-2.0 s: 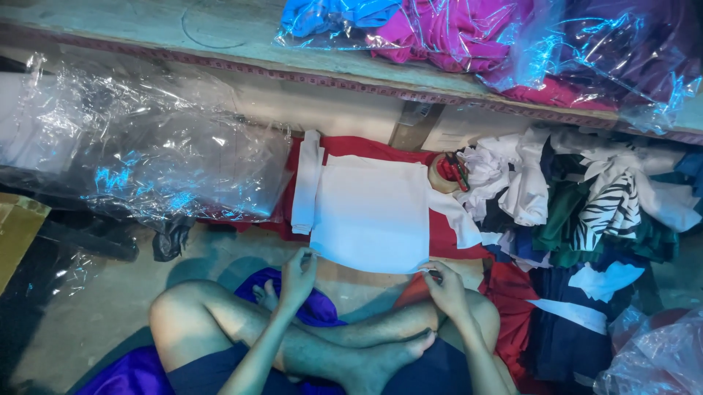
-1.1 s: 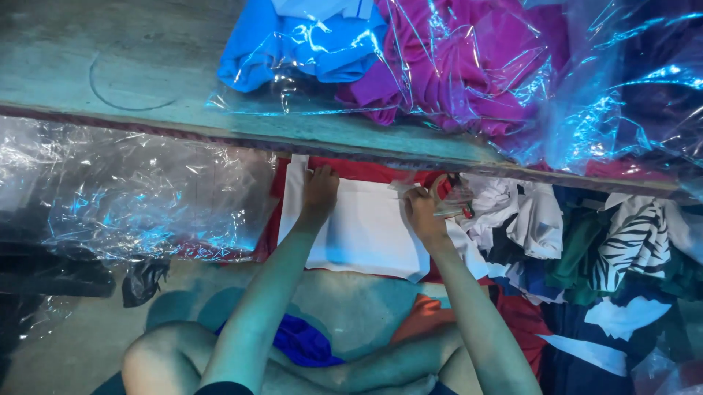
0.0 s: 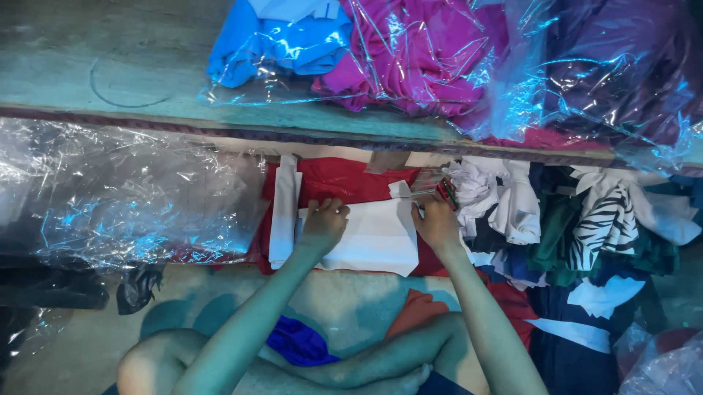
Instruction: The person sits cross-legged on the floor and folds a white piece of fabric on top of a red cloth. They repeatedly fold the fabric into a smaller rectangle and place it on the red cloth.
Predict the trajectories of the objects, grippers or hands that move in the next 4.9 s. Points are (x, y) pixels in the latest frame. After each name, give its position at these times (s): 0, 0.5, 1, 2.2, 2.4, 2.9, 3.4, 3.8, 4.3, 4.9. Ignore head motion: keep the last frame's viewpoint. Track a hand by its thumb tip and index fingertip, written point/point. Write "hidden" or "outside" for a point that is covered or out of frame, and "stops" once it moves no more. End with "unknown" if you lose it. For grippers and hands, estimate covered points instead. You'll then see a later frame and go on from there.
white rectangular fabric piece: (368, 236) (348, 235) (344, 235) (347, 235) (346, 234) (366, 239) (373, 243) (396, 258) (369, 255) (368, 238)
left hand: (345, 220)/(345, 213) (423, 212)/(416, 198) (384, 209)/(386, 206) (395, 206)/(392, 204) (396, 206)/(391, 204) (403, 201)/(397, 194) (408, 196)/(398, 198) (341, 232)/(345, 234) (321, 199)/(318, 205) (320, 203)/(326, 201)
right hand: (415, 205)/(416, 205) (420, 252)/(422, 251) (418, 256)/(421, 257) (410, 271)/(422, 274) (400, 266)/(412, 264) (400, 268)/(409, 270) (412, 272)/(415, 272) (444, 273)/(442, 274) (406, 206)/(409, 209) (407, 215)/(405, 211)

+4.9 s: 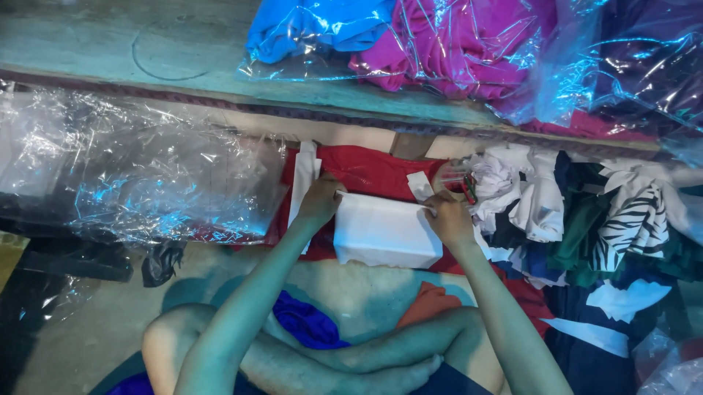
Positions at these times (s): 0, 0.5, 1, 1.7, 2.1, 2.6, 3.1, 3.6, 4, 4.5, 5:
left hand: (340, 194)/(345, 192) (348, 218)/(345, 215) (336, 208)/(335, 204) (343, 225)/(336, 217) (336, 213)/(337, 209) (332, 234)/(334, 225) (335, 219)/(337, 213) (331, 231)/(329, 224) (333, 222)/(332, 213) (328, 231)/(334, 225) (338, 243)/(338, 236)
right hand: (426, 209)/(425, 205) (424, 241)/(430, 237) (421, 214)/(422, 210) (421, 239)/(425, 230) (420, 226)/(420, 219) (426, 242)/(425, 234) (417, 228)/(417, 223) (419, 239)/(421, 232) (411, 231)/(409, 216) (418, 250)/(421, 241) (417, 245)/(424, 235)

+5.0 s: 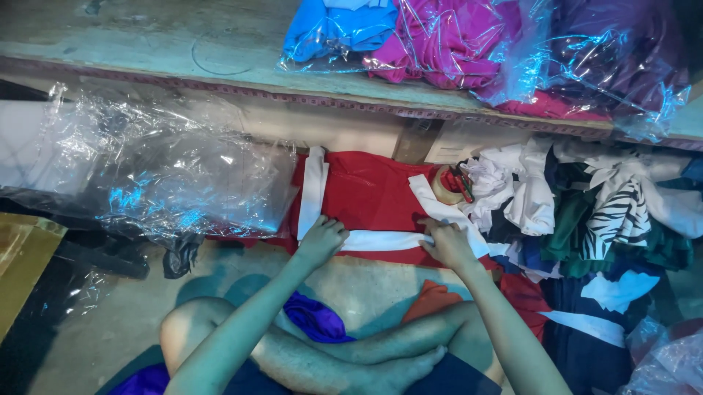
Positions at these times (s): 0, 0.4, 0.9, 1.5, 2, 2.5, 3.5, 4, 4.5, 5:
white rectangular fabric piece: (382, 240) (379, 236) (314, 198) stops
white fabric piece with curved edge: (444, 211) (444, 211) (444, 211) (444, 211) (444, 211) (444, 211) (431, 225) (373, 292) (364, 267) (383, 296)
left hand: (342, 245)/(342, 238) (340, 257)/(342, 247) (307, 232)/(305, 232) (308, 232)/(299, 219) (318, 236)/(298, 220) (419, 241)/(417, 231) (420, 220)/(419, 212) (373, 273)/(370, 268) (362, 267)/(360, 259) (392, 292)/(386, 264)
right hand: (417, 243)/(424, 234) (420, 219)/(417, 212) (328, 155)/(318, 150) (308, 172)/(303, 162) (315, 179)/(311, 164) (456, 231)/(463, 220) (437, 252)/(439, 242) (392, 260)/(381, 262) (380, 283)/(374, 286) (393, 273)/(385, 269)

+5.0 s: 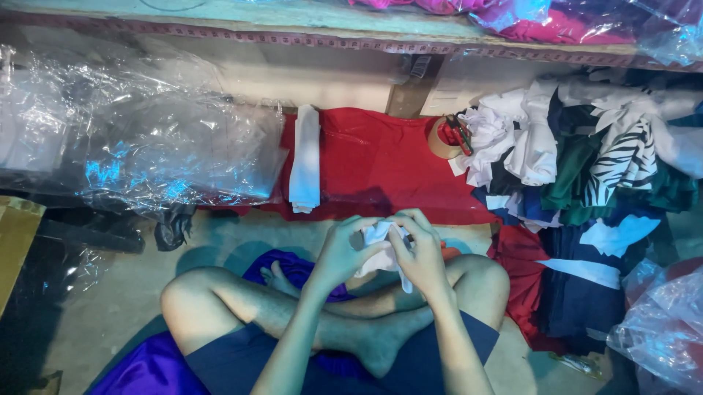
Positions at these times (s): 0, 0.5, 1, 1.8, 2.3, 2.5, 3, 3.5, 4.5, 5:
white fabric piece with curved edge: (382, 250) (363, 241) (372, 238) (363, 236) (349, 230) (344, 230) (355, 228) (366, 238) (372, 253) (379, 253)
left hand: (392, 246)/(384, 219) (356, 223)/(352, 212) (342, 225)/(331, 218) (319, 224)/(326, 209) (296, 211)/(300, 204) (290, 209)/(290, 201) (293, 214)/(295, 202) (375, 239)/(377, 226) (393, 245)/(388, 242) (395, 246)/(389, 240)
right hand: (392, 227)/(383, 223) (384, 241)/(390, 240) (402, 234)/(408, 239) (411, 234)/(404, 232) (413, 240)/(410, 238) (415, 238)/(411, 233) (431, 230)/(430, 221) (373, 243)/(372, 226) (392, 234)/(386, 235) (396, 235)/(390, 236)

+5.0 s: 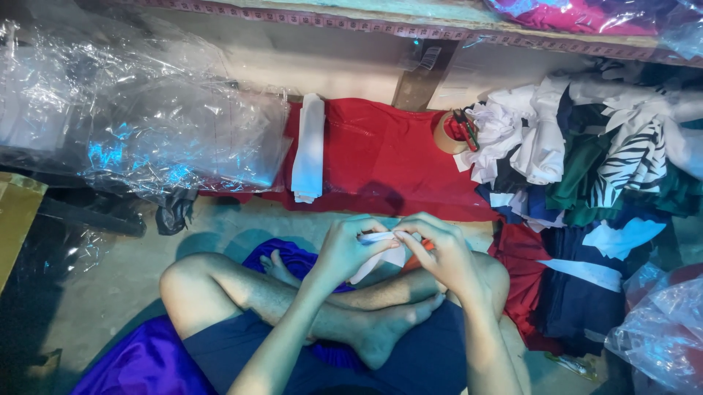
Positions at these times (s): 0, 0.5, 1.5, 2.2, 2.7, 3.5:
white fabric piece with curved edge: (380, 250) (403, 226) (398, 231) (381, 244) (398, 118) (399, 169)
left hand: (396, 243)/(390, 237) (372, 245)/(363, 232) (342, 236)/(342, 234) (322, 233)/(325, 227) (340, 142)/(340, 132) (378, 125)/(377, 110)
right hand: (398, 232)/(392, 233) (464, 210)/(457, 208) (477, 211)/(471, 210) (463, 231)/(456, 237) (489, 155)/(487, 155) (444, 132)/(444, 129)

